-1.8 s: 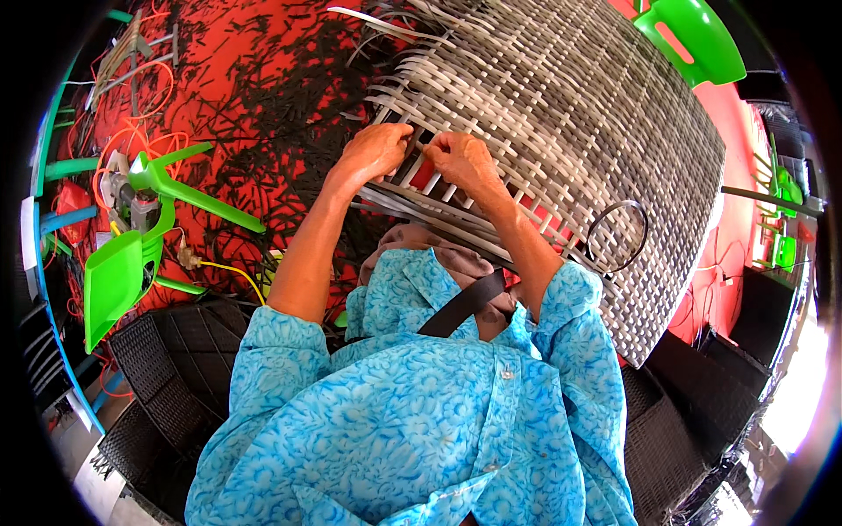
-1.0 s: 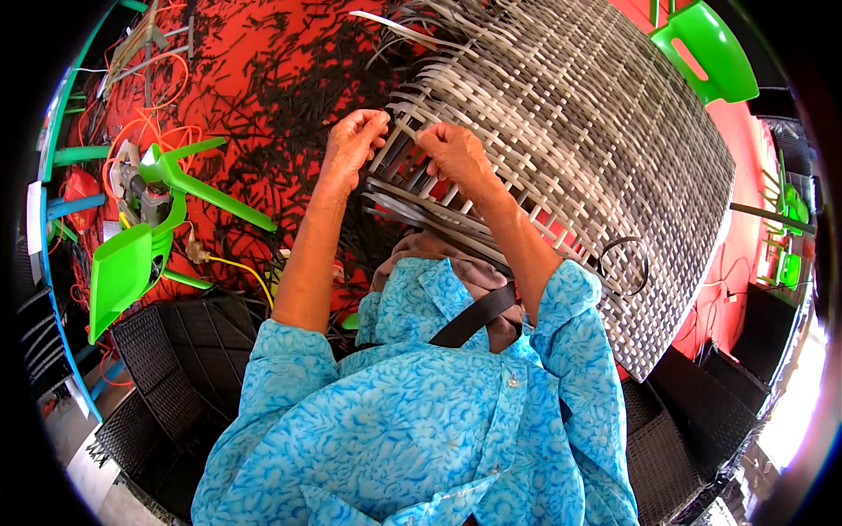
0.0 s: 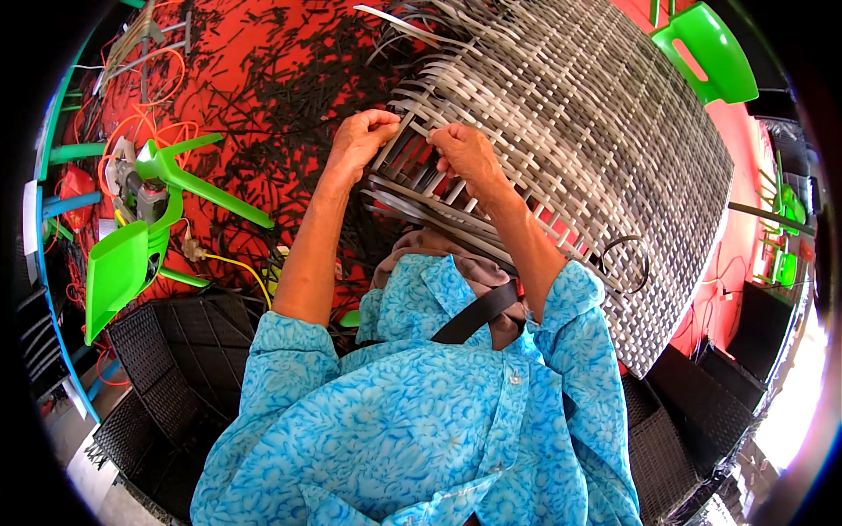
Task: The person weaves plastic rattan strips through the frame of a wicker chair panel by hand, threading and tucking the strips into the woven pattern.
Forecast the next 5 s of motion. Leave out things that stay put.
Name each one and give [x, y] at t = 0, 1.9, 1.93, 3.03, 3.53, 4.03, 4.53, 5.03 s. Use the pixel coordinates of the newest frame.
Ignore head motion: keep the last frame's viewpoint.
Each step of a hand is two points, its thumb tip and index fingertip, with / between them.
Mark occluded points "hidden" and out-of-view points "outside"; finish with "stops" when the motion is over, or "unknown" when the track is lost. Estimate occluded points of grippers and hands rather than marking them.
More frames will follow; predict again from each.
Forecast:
light grey rattan strip: [531, 222] [435, 160] [431, 156] [513, 200] [503, 189] [496, 181] [472, 157] [461, 150]
left hand: [395, 121]/[398, 118] [361, 84]/[359, 85] [356, 79]/[354, 81] [544, 257]/[548, 252] [555, 233]/[558, 228] [517, 245]/[535, 225] [498, 225]/[509, 184] [464, 188]/[450, 138]
right hand: [430, 130]/[430, 143] [508, 261]/[513, 243] [509, 262]/[513, 245] [590, 267]/[593, 261] [588, 256]/[593, 257] [581, 260]/[587, 257] [558, 273]/[577, 254] [558, 270]/[577, 250]

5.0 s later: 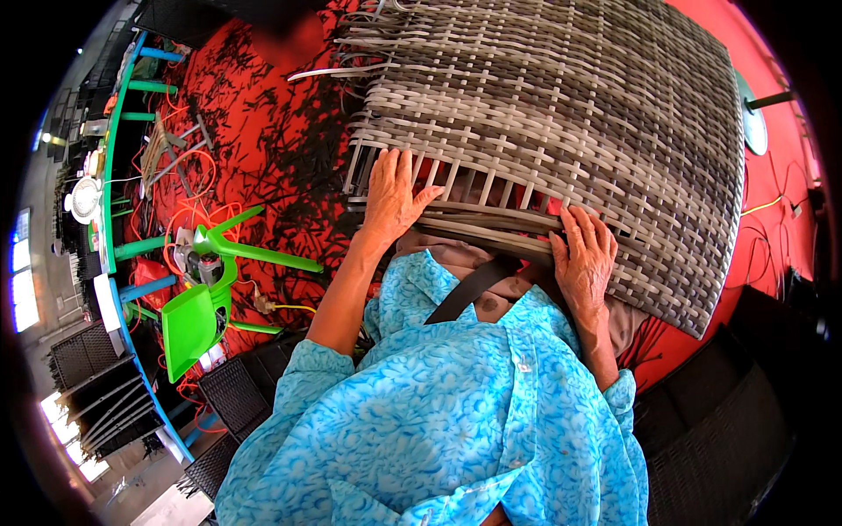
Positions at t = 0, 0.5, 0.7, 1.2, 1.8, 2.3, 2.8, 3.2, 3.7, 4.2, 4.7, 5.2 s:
light grey rattan strip: [421, 154] [440, 157] hidden hidden hidden hidden hidden hidden hidden hidden hidden hidden
dark brown rattan strip: hidden hidden hidden [536, 223] [538, 224] [576, 226] [571, 217] [461, 222] [410, 145] [492, 363] [632, 352] [691, 303]
left hand: [437, 186]/[407, 148] [403, 155]/[383, 131] [473, 179]/[472, 170] [547, 197]/[552, 186] [531, 258]/[528, 248] [581, 223]/[580, 216] [595, 218]/[581, 212] [413, 100]/[419, 94] [195, 92]/[202, 74] [590, 296]/[621, 296] [521, 143]/[526, 120] [564, 244]/[571, 228]
right hand: [557, 233]/[567, 206] [557, 234]/[567, 209] [551, 251]/[557, 230] [547, 258]/[552, 239] [561, 259]/[576, 241] [566, 265]/[591, 239] [564, 268]/[591, 238] [563, 266]/[591, 238] [566, 265]/[592, 238] [667, 276]/[649, 237] [790, 352]/[790, 353] unknown

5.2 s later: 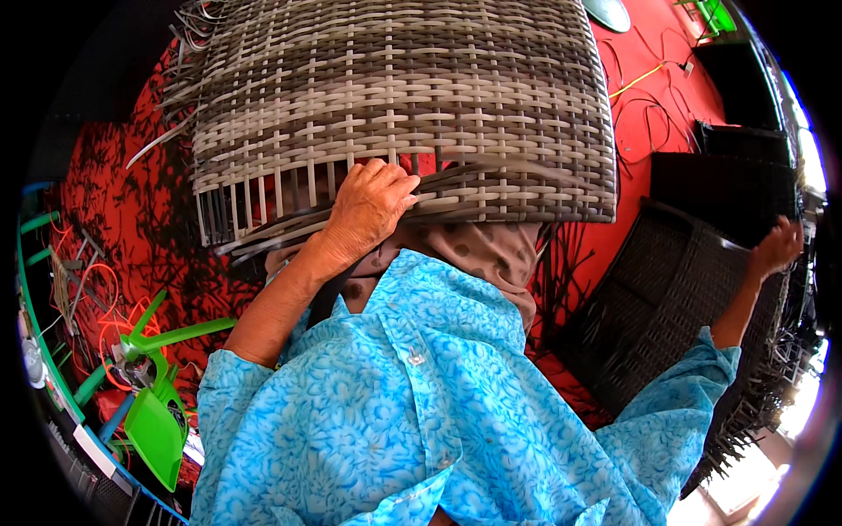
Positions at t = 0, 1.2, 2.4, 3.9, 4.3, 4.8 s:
dark brown rattan strip: [592, 187] [416, 60] [462, 54] [472, 51] [473, 50] [467, 62]
left hand: [409, 196]/[409, 178] [403, 165]/[398, 167] [369, 160]/[369, 161] [333, 173]/[333, 167] [320, 177]/[329, 169] [320, 162]/[324, 167]
right hand: [779, 213]/[780, 202] [468, 158]/[480, 161] [393, 160]/[396, 156] [362, 170]/[372, 167] [337, 169]/[350, 167] [334, 161]/[343, 157]

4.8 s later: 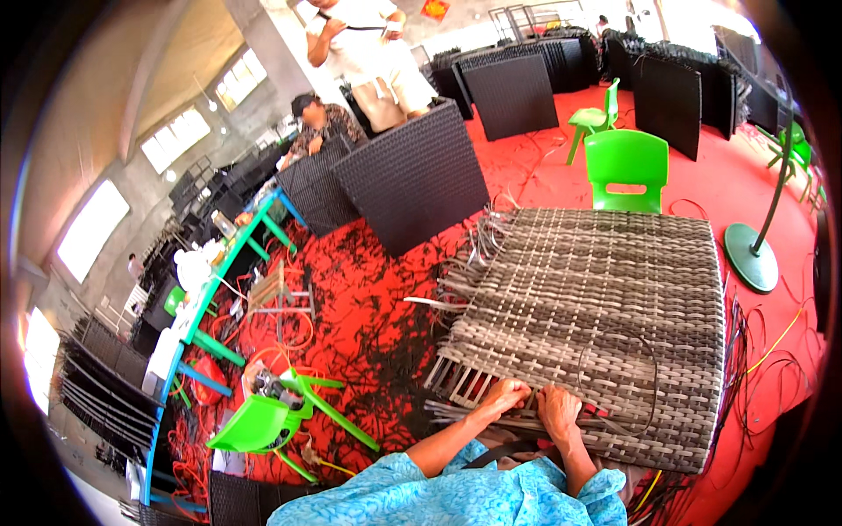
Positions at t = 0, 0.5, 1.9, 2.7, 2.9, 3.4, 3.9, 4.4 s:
dark brown rattan strip: [647, 347] [654, 353] [652, 336] [657, 336] [661, 331] [659, 332] [657, 330] [651, 315]
left hand: [529, 388]/[529, 393] [521, 381]/[522, 386] [532, 395]/[531, 396] [515, 380]/[511, 383] [509, 375]/[508, 380] [505, 382]/[506, 386] stops
right hand: [538, 391]/[545, 392] [536, 395]/[543, 384] [544, 397]/[550, 394] [537, 407]/[540, 405] [537, 421]/[537, 420] [540, 437]/[538, 432] stops

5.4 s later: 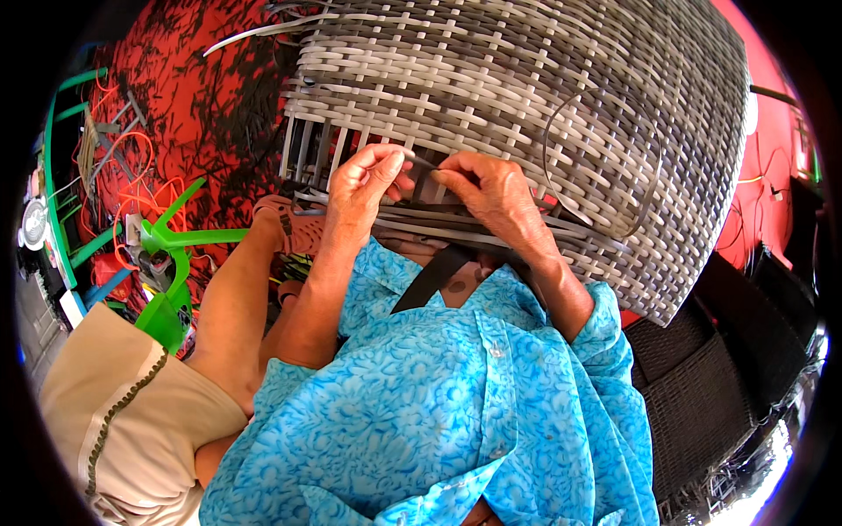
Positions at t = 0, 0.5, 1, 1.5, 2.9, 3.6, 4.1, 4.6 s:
dark brown rattan strip: [638, 118] [633, 115] [614, 107] [602, 96] [570, 93] [570, 94] [579, 133] [587, 131]
left hand: [399, 156]/[408, 147] [419, 168]/[423, 151] [381, 139]/[382, 145] [378, 151]/[386, 138] [331, 130]/[336, 131] [336, 140]/[342, 127] [286, 126]/[295, 126] [313, 137]/[308, 124]
right hand: [442, 173]/[447, 165] [450, 173]/[459, 181] [431, 161]/[431, 145] [416, 154]/[430, 157] [367, 141]/[377, 141] [368, 140]/[372, 128] [326, 136]/[331, 134] [329, 135]/[341, 142]

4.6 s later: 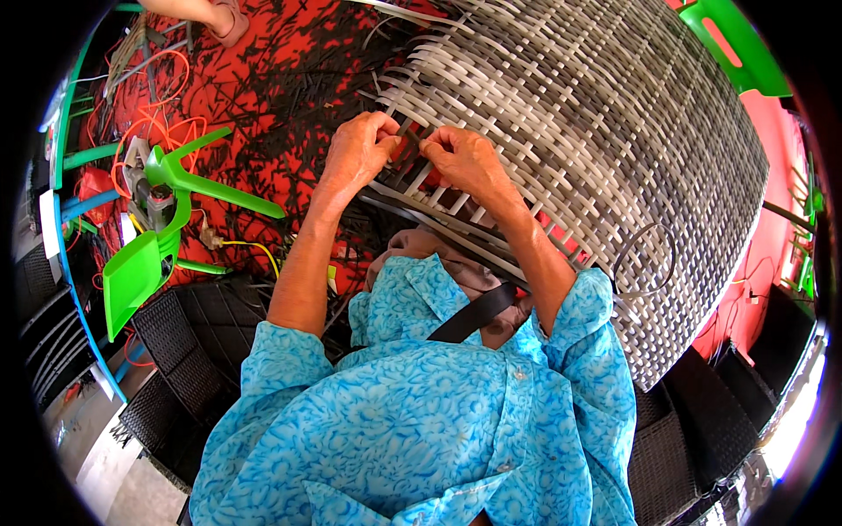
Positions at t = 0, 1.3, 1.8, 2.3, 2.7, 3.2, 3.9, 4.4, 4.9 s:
dark brown rattan strip: [655, 224] [477, 197] [429, 172] [513, 192] [518, 212] [515, 213] [504, 206] [502, 200] [503, 215]
left hand: [395, 134]/[393, 119] [354, 83]/[353, 82] [248, 66]/[237, 62] [559, 238]/[563, 232] [582, 276]/[586, 267] [575, 273]/[576, 262] [576, 274]/[575, 261] [548, 284]/[564, 266] [552, 297]/[559, 287]
right hand: [424, 139]/[427, 150] [541, 297]/[548, 284] [610, 311]/[620, 301] [595, 308]/[604, 308] [597, 279]/[603, 271] [594, 279]/[600, 275] [598, 273]/[602, 266] [600, 270]/[603, 263] [593, 282]/[592, 277]

